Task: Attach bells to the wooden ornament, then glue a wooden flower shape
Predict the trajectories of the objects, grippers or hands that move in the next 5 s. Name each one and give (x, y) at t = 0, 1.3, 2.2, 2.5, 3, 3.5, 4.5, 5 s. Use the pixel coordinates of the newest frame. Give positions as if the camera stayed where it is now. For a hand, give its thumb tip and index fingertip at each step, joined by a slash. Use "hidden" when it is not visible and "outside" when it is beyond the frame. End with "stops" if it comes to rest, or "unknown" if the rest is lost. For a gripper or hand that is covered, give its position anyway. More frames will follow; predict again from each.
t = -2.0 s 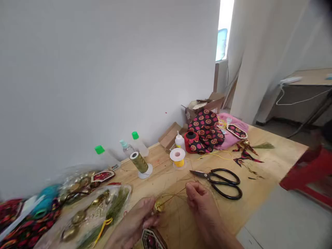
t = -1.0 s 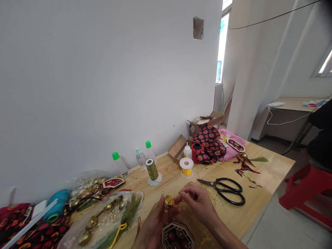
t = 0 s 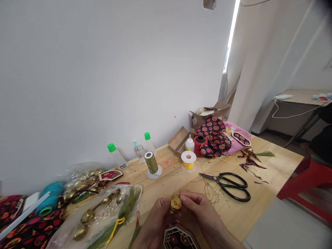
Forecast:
octagonal wooden ornament: (180, 240) (180, 240) (175, 243) (175, 241) (177, 248) outside outside outside
gold bell with red thread: (176, 203) (185, 208) (185, 214) (184, 218) (186, 224) (185, 226) (181, 238) (180, 236)
left hand: (169, 197)/(176, 205) (182, 202)/(184, 217) (185, 201)/(182, 226) (188, 215)/(182, 230) (186, 226)/(183, 234) (189, 228)/(183, 241) (180, 219)/outside (179, 219)/(168, 248)
right hand: (182, 197)/(176, 204) (197, 183)/(194, 184) (201, 201)/(198, 203) (199, 213)/(196, 207) (202, 235)/(200, 215) (193, 237)/(190, 221) (202, 244)/(196, 243) (197, 248)/(197, 246)

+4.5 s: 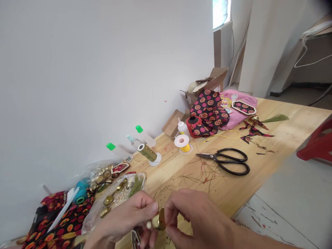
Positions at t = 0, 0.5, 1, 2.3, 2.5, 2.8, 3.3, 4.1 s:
left hand: (159, 205)/(155, 230) (160, 205)/(154, 226) (160, 204)/(157, 229) (157, 211)/(153, 231) (157, 213)/(156, 232) (156, 210)/(155, 230) (154, 210)/(154, 226) (151, 213)/(154, 229)
right hand: (176, 225)/(168, 226) (175, 227)/(172, 227) (173, 227)/(170, 226) (170, 226)/(168, 225) (169, 222)/(168, 224) (163, 225)/(168, 222) (171, 213)/(163, 218) (170, 221)/(163, 221)

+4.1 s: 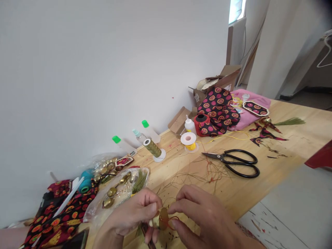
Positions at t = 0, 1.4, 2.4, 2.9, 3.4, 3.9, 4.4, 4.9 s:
octagonal wooden ornament: (147, 237) (146, 240) (144, 241) (144, 242) (145, 241) (144, 242) (159, 236) (157, 237)
left hand: (158, 208)/(159, 224) (163, 201)/(157, 220) (163, 204)/(159, 227) (162, 213)/(161, 234) (157, 212)/(159, 227) (159, 211)/(158, 231) (153, 211)/(163, 218) (153, 215)/(164, 216)
right hand: (178, 218)/(170, 217) (178, 215)/(179, 223) (171, 217)/(178, 226) (164, 242)/(170, 227) (171, 227)/(167, 224) (168, 222)/(166, 224) (177, 225)/(168, 217) (171, 231)/(163, 226)

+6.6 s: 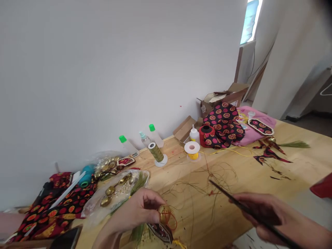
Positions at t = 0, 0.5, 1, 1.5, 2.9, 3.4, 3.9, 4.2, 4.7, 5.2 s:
octagonal wooden ornament: (160, 232) (161, 231) (163, 233) (162, 233) (158, 230) (157, 231) (157, 228) (159, 228) (164, 229) (137, 242)
gold bell with red thread: (164, 214) (166, 213) (167, 215) (167, 216) (165, 210) (165, 202) (161, 201) (163, 204) (161, 210) (156, 220)
black scissors: (246, 210) (207, 237) (201, 233) (197, 233) (218, 221) (224, 227) (242, 183) (241, 176) stops
left hand: (161, 219)/(167, 212) (165, 221)/(169, 212) (167, 225)/(170, 215) (168, 225)/(170, 216) (166, 216)/(167, 210) (168, 202)/(165, 206) (161, 200)/(161, 206) (161, 204)/(164, 204) (159, 216)/(163, 206) (161, 242)/(160, 215)
right hand: (249, 226)/(228, 200) outside/(209, 238) (212, 248)/(215, 246) (208, 247)/(215, 241) (230, 237)/(227, 240) (236, 242)/(227, 244) (249, 191)/(236, 177) (224, 191)/(213, 179) (180, 222)/(179, 237) (179, 213)/(171, 215)

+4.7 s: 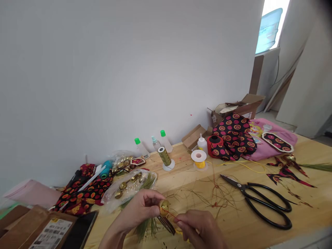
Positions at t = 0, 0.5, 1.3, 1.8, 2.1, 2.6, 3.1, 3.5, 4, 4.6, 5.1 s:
octagonal wooden ornament: (166, 224) (143, 227) (161, 231) (163, 218) (165, 221) (166, 223) stops
gold bell with red thread: (165, 207) (159, 215) (168, 193) (166, 196) (168, 198) stops
left hand: (162, 211)/(167, 205) (162, 232)/(163, 211) (164, 187)/(171, 192) (167, 189)/(171, 191) (171, 201)/(174, 185) (171, 194)/(170, 184) (171, 192)/(171, 180) (170, 191)/(173, 186) (171, 191)/(173, 193) (170, 191)/(173, 196) (171, 190)/(174, 198)
right hand: (180, 222)/(178, 237) (180, 213)/(173, 215) (169, 172)/(168, 175) (169, 177)/(166, 179) (170, 178)/(168, 180) (167, 184)/(165, 186) (168, 185)/(167, 187) (169, 183)/(168, 184) stops

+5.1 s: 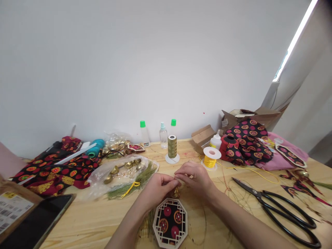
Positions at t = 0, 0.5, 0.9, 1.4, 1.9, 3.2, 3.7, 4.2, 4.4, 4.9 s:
octagonal wooden ornament: (170, 223) (170, 226) (170, 226) (170, 225) (172, 216) (179, 208) stops
gold bell with red thread: (176, 193) (175, 194) (176, 195) (178, 188) (177, 181) hidden hidden hidden hidden hidden
left hand: (181, 181)/(181, 192) (181, 183)/(180, 191) (181, 182)/(177, 194) (182, 188)/(182, 178) (182, 183)/(182, 175) (181, 183)/(179, 171) (179, 182)/(177, 171) (178, 183)/(177, 172) stops
right hand: (176, 175)/(175, 176) (192, 156)/(188, 154) (175, 186)/(172, 175) (182, 182)/(177, 175) (182, 180)/(180, 184) (180, 179)/(179, 184) (181, 181)/(179, 185) (180, 180)/(178, 185) (180, 181)/(177, 184) (181, 179)/(176, 181)

